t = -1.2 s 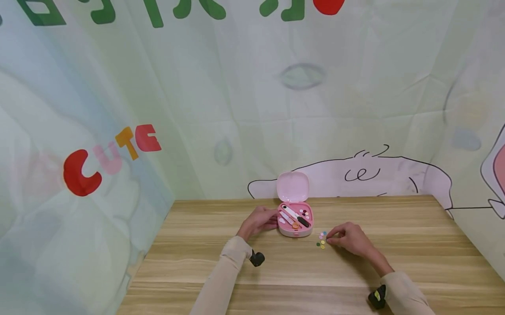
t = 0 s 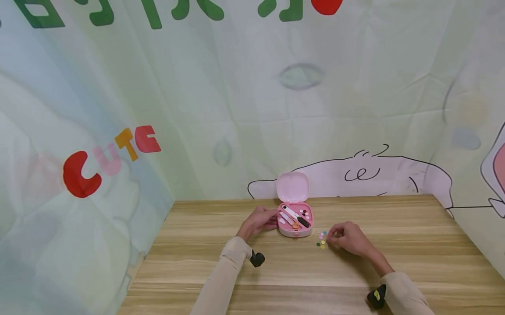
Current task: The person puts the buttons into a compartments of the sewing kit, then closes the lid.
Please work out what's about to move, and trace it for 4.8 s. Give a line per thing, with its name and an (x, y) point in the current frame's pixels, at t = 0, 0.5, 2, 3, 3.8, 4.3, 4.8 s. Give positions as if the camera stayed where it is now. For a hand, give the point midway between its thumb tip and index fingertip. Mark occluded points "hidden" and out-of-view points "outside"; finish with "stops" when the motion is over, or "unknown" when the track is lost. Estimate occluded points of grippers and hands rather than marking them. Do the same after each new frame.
small pale button: (327, 239) (321, 227) hidden hidden hidden hidden hidden
right hand: (317, 237) (311, 225) (298, 206) (309, 215) (312, 231) (314, 232) (316, 234)

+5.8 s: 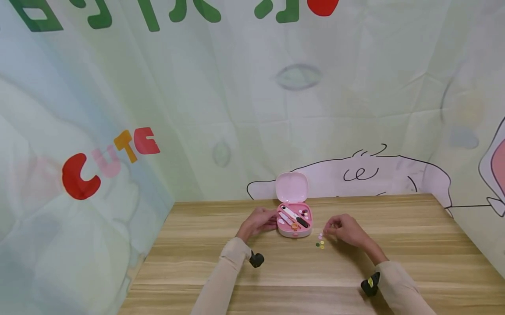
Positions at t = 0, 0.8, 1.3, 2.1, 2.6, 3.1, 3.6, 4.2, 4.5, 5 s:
blue button: (324, 231) (312, 214) (304, 208) (300, 209) stops
right hand: (315, 229) (301, 213) (294, 207) (291, 205) (295, 203) (303, 213) (307, 228) (308, 232) stops

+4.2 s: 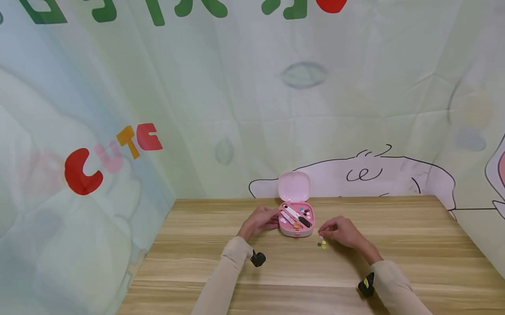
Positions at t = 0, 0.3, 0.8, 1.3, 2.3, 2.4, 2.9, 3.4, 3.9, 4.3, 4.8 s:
pale pink button: (320, 233) (321, 233) (322, 234) (322, 231) (314, 211) (311, 210) (305, 207) hidden hidden hidden hidden
right hand: (309, 232) (311, 232) (313, 233) (313, 228) (300, 211) (298, 210) (294, 206) (295, 203) (305, 212) (310, 227) (310, 233)

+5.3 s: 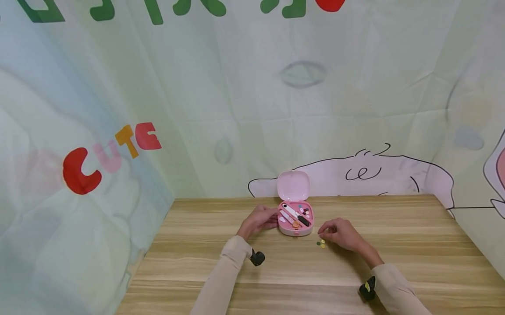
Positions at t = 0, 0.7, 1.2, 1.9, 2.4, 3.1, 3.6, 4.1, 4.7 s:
pink button: (320, 234) (321, 230) (318, 218) (310, 207) (304, 204) hidden hidden hidden hidden
right hand: (309, 233) (311, 227) (308, 216) (299, 205) (295, 200) (299, 200) (307, 207) (311, 227) (313, 239)

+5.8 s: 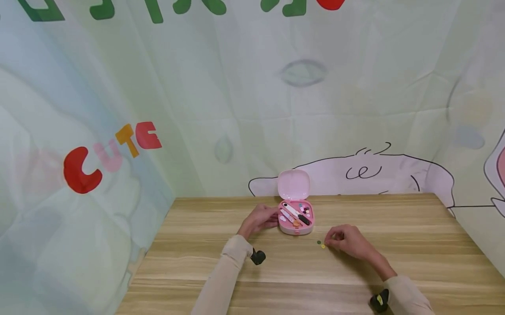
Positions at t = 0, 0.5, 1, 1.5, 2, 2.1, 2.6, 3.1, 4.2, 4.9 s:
light yellow button: (325, 242) (321, 231) (314, 215) (303, 206) stops
right hand: (315, 240) (310, 228) (300, 214) (293, 204) (292, 201) (292, 201) (300, 205) (308, 220) (311, 243) (314, 243)

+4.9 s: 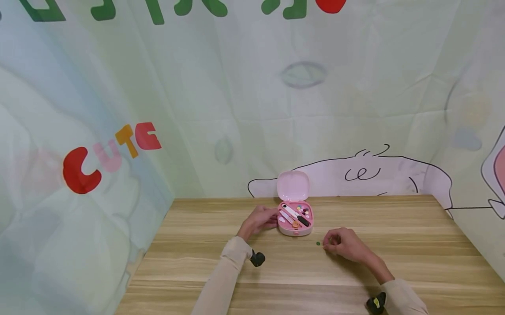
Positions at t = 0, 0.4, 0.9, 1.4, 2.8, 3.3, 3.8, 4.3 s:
orange-yellow button: (324, 246) (323, 240) (318, 232) (313, 221) hidden hidden hidden hidden
right hand: (313, 244) (313, 237) (308, 230) (301, 219) (306, 220) (306, 238) (307, 242) (307, 243)

